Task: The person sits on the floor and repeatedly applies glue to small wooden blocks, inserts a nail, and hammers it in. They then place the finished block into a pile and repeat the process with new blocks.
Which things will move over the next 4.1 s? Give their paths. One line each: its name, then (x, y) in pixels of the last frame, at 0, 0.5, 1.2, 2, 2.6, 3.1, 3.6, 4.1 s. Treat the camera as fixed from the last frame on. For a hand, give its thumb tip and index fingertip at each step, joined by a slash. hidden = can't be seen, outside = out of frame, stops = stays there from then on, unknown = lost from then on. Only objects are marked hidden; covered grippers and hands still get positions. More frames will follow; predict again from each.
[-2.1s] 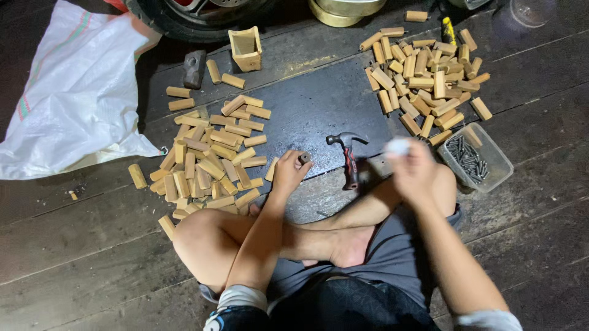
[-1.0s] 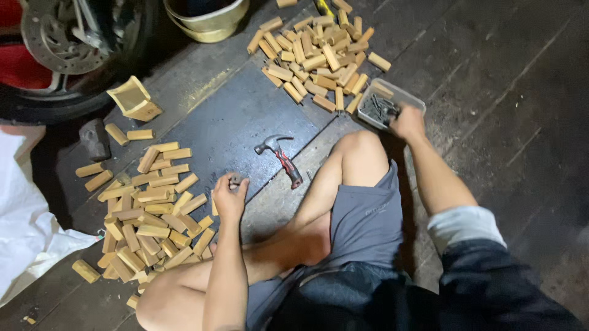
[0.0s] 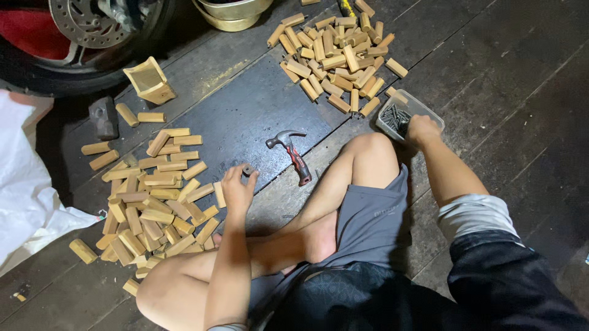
red and black claw hammer: (294, 154) (294, 154) (294, 154) (294, 154) (294, 154) (294, 154) (289, 148) (257, 172)
right hand: (412, 129)/(415, 129) (395, 96)/(391, 83) (256, 161)/(250, 160) (255, 161)/(249, 162) (247, 167)/(246, 168) (242, 162)/(246, 154) (285, 167)/(289, 154) (262, 183)/(256, 168)

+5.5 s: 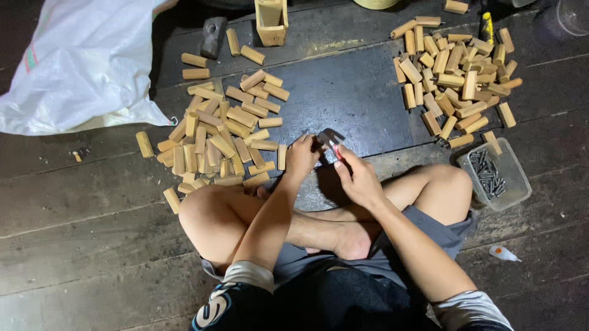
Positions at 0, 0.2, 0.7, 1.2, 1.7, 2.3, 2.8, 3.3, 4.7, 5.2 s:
red and black claw hammer: (336, 150) (348, 141) (339, 147) (348, 140) (341, 142) (369, 132) (376, 140) (376, 140) (376, 140) (355, 134)
small wooden block: (316, 145) (317, 145) (317, 144) (317, 143) (317, 142) (317, 140) (353, 163) (513, 109) (545, 142) (545, 142)
left hand: (325, 149)/(315, 140) (325, 149)/(314, 144) (324, 150)/(315, 142) (318, 150)/(312, 144) (322, 148)/(314, 145) (330, 147)/(320, 145) (363, 159)/(362, 174) (287, 155)/(287, 148) (314, 151)/(307, 145) (317, 157)/(310, 148)
right hand: (337, 163)/(337, 148) (347, 160)/(350, 144) (339, 161)/(337, 145) (348, 156)/(349, 142) (345, 155)/(342, 142) (368, 144)/(371, 130) (361, 175)/(361, 162) (500, 104)/(540, 93) (445, 149)/(442, 130) (364, 147)/(364, 135)

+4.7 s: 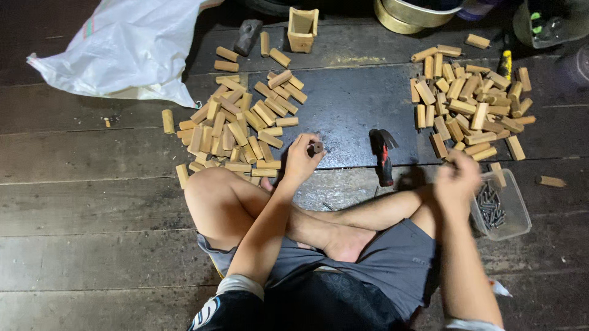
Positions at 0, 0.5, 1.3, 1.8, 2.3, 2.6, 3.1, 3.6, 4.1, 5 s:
small white glue bottle: (500, 289) (500, 289) (500, 289) (500, 294) (453, 182) (349, 161) (339, 161) (339, 158) (337, 157) (434, 179)
red and black claw hammer: (384, 155) (365, 144) stops
left hand: (324, 151)/(318, 144) (326, 160)/(321, 150) (331, 154)/(321, 144) (327, 164)/(321, 152) stops
right hand: (449, 170)/(448, 151) (372, 156)/(373, 145) (487, 265)/(489, 266) (495, 284)/(504, 289) (433, 180)/(452, 178) (343, 167)/(345, 154) (339, 167)/(338, 158) (338, 163)/(337, 156) (339, 162)/(336, 159) (420, 182)/(431, 177)

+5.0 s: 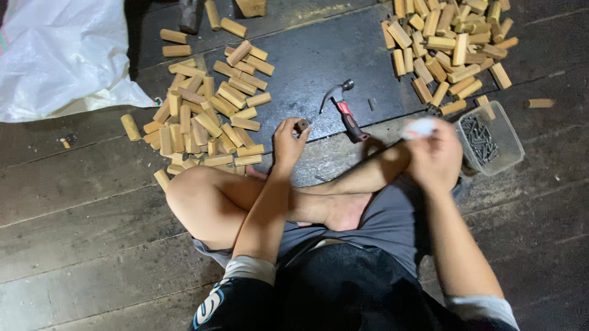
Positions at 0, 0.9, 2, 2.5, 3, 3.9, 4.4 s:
small white glue bottle: (420, 128) (497, 230) stops
red and black claw hammer: (345, 110) (345, 110) (345, 110) (345, 110) (343, 103) (327, 127) (329, 131)
dark metal nail: (371, 105) (371, 105) (307, 120) (307, 119) (308, 119) hidden hidden
right hand: (406, 133)/(417, 126) (478, 201)/(489, 203) (315, 122)/(309, 119) (312, 123)/(310, 124) (338, 107)/(341, 99) (326, 139)/(322, 124) (331, 144)/(327, 129)

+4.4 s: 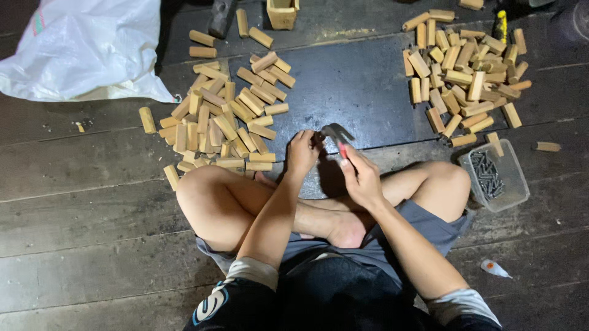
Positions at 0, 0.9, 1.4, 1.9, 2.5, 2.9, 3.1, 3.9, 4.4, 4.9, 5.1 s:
red and black claw hammer: (342, 148) (384, 160) (361, 148) (348, 138) (349, 136) (337, 138) (340, 136) (376, 143) stops
small wooden block: (318, 139) (317, 133) (315, 129) (319, 127) (320, 128) (320, 128) (321, 127) (341, 144) (465, 98) (449, 122) (449, 122)
left hand: (322, 143)/(314, 139) (323, 139)/(315, 128) (321, 136)/(318, 122) (325, 134)/(316, 126) (322, 138)/(316, 128) (322, 136)/(318, 128) (325, 135)/(318, 125) (348, 159)/(337, 154) (272, 135)/(252, 127) (284, 131)/(271, 115) (280, 131)/(279, 120)
right hand: (345, 161)/(343, 146) (389, 171)/(391, 157) (355, 165)/(363, 145) (342, 151)/(344, 128) (343, 149)/(345, 130) (340, 153)/(340, 140) (337, 151)/(336, 139) (347, 148)/(348, 139) (490, 117)/(508, 101) (490, 185)/(492, 184) (485, 187)/(494, 182)

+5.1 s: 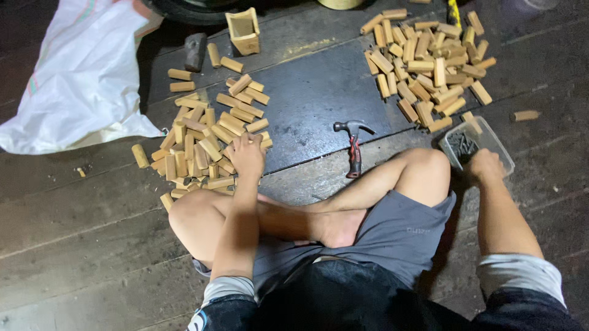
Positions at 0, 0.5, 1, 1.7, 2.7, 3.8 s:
small white glue bottle: (497, 248) (497, 248) (497, 248) (497, 248) (497, 248) (350, 149)
small wooden block: (259, 138) (258, 137) (260, 136) (268, 148) (285, 143) (289, 146)
left hand: (263, 149)/(261, 139) (264, 149)/(264, 142) (252, 132)/(255, 124) (283, 150)/(276, 139) (293, 148)/(287, 137) (294, 154)/(288, 144)
right hand: (470, 171)/(480, 165) (474, 175)/(477, 166) (463, 173)/(466, 163) (384, 117)/(384, 107) (469, 198)/(471, 199) (346, 155)/(350, 149)

